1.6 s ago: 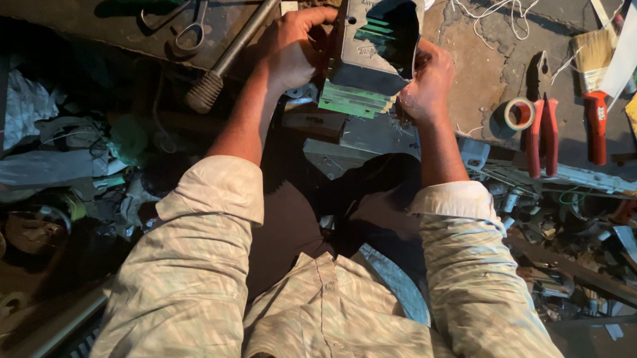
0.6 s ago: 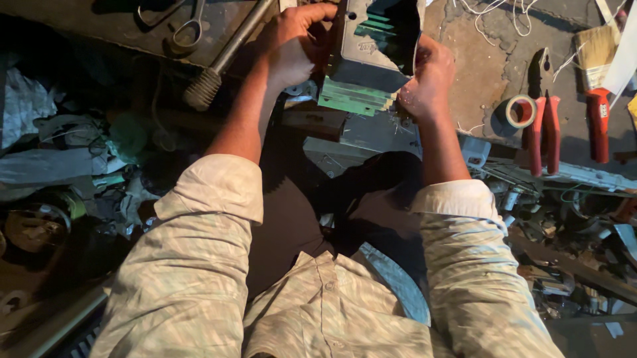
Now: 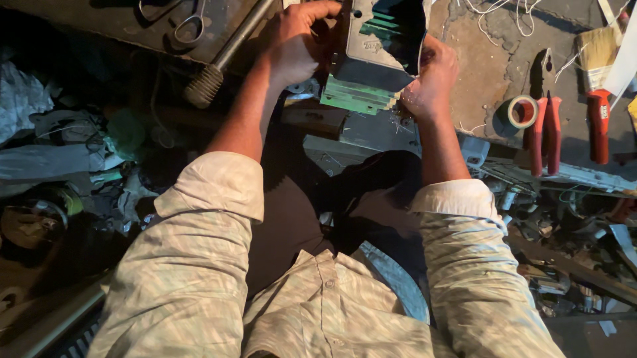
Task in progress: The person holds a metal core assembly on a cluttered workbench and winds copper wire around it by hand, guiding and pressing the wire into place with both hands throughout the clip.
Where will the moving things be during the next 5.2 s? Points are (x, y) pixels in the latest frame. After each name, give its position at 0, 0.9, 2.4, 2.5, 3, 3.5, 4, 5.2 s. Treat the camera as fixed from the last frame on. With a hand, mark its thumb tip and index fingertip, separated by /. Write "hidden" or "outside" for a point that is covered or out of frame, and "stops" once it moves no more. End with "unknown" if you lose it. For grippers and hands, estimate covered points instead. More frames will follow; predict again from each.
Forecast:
left hand: (352, 48)/(353, 22) (353, 49)/(355, 18) (351, 41)/(355, 23) (351, 41)/(356, 24) (354, 45)/(358, 22) (354, 44)/(356, 24) (355, 36)/(355, 26) (354, 34)/(352, 26)
right hand: (388, 55)/(400, 42) (391, 54)/(402, 44) (390, 52)/(404, 49) (390, 52)/(404, 48) (397, 54)/(405, 46) (390, 53)/(403, 47) (393, 52)/(404, 46) (393, 52)/(411, 51)

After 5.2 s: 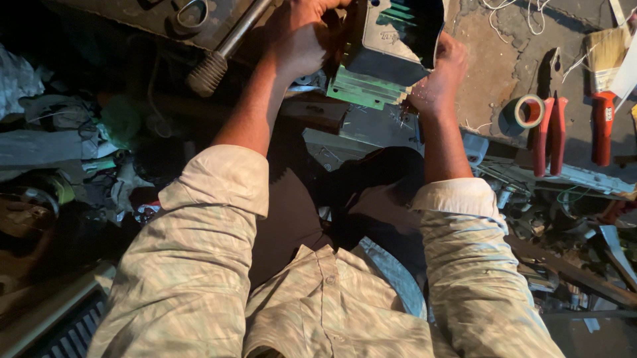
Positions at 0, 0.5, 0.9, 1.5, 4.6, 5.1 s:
left hand: (361, 25)/(359, 18) (360, 22)/(361, 16) (357, 28)/(359, 20) (352, 34)/(358, 18) (355, 24)/outside (354, 24)/outside
right hand: (400, 46)/(417, 45) (404, 48)/(430, 37) (402, 46)/(413, 40) (420, 38)/(413, 37) (406, 58)/(408, 38) (401, 51)/(407, 28)

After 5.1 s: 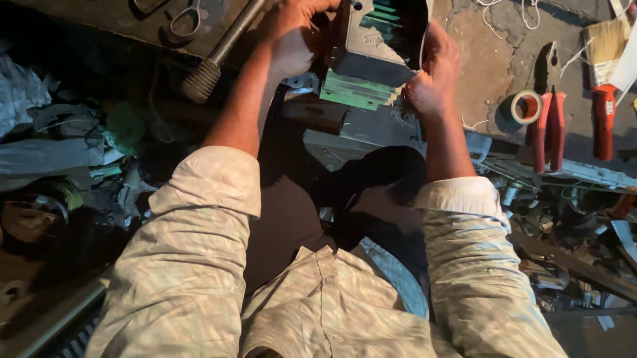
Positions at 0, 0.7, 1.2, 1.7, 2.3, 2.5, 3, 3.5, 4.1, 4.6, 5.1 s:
grey metal core assembly with green plates: (373, 47) (377, 46) (383, 69) (384, 49) (368, 44) (371, 47) (371, 50) (368, 50) stops
left hand: (348, 25)/outside (349, 38)/outside (348, 60)/(346, 23) (342, 40)/(350, 7) (338, 29)/(325, 35) (338, 31)/(324, 38) (336, 34)/(324, 39) (334, 31)/(322, 42) (336, 29)/(336, 24) (333, 31)/(331, 27) (331, 29)/(314, 37)
right hand: (395, 51)/(401, 27) (399, 51)/(401, 33) (401, 73)/(414, 67) (402, 68)/(420, 44) (386, 58)/(388, 44) (387, 58)/(390, 46) (390, 57)/(392, 44) (388, 55)/(393, 51) stops

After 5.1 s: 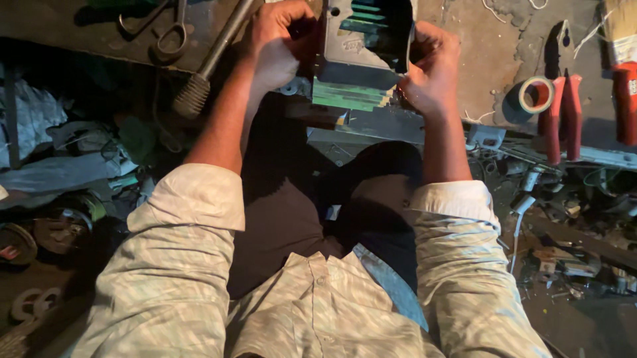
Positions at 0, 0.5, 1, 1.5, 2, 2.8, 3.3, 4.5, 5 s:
grey metal core assembly with green plates: (361, 50) (364, 51) (368, 49) (370, 48) (370, 50) (372, 44) stops
left hand: (325, 28)/(309, 38) (329, 29)/(317, 35) (332, 32)/(317, 36) (337, 31)/(321, 44) (332, 30)/(317, 45) (337, 26)/(318, 44) (338, 26)/(321, 44) (337, 30)/(323, 44) (338, 30)/(317, 46)

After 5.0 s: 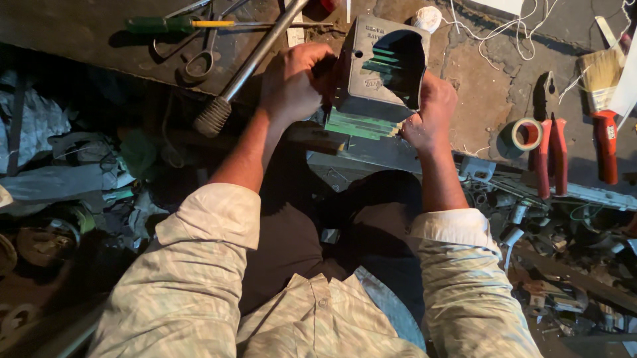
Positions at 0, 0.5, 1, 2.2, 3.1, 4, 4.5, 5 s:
right hand: (391, 90)/(400, 80) (401, 93)/(417, 56) (394, 88)/(405, 66) (393, 89)/(405, 67) (392, 84)/(404, 66) (392, 87)/(402, 62) (392, 85)/(402, 55) (389, 85)/(403, 55)

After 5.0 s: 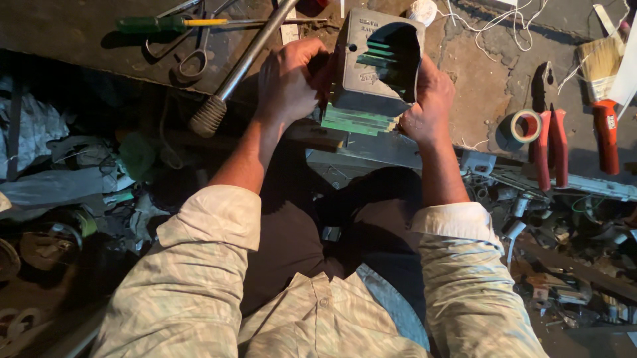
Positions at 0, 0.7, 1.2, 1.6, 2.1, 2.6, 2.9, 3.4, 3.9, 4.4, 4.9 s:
right hand: (385, 80)/(399, 50) (391, 82)/(398, 61) (387, 82)/(398, 65) (385, 78)/(400, 52) (381, 77)/(397, 51) (386, 78)/(398, 60) (388, 77)/(399, 58) (392, 77)/(401, 58) (395, 89)/(405, 61) (395, 90)/(413, 74) (396, 86)/(408, 77)

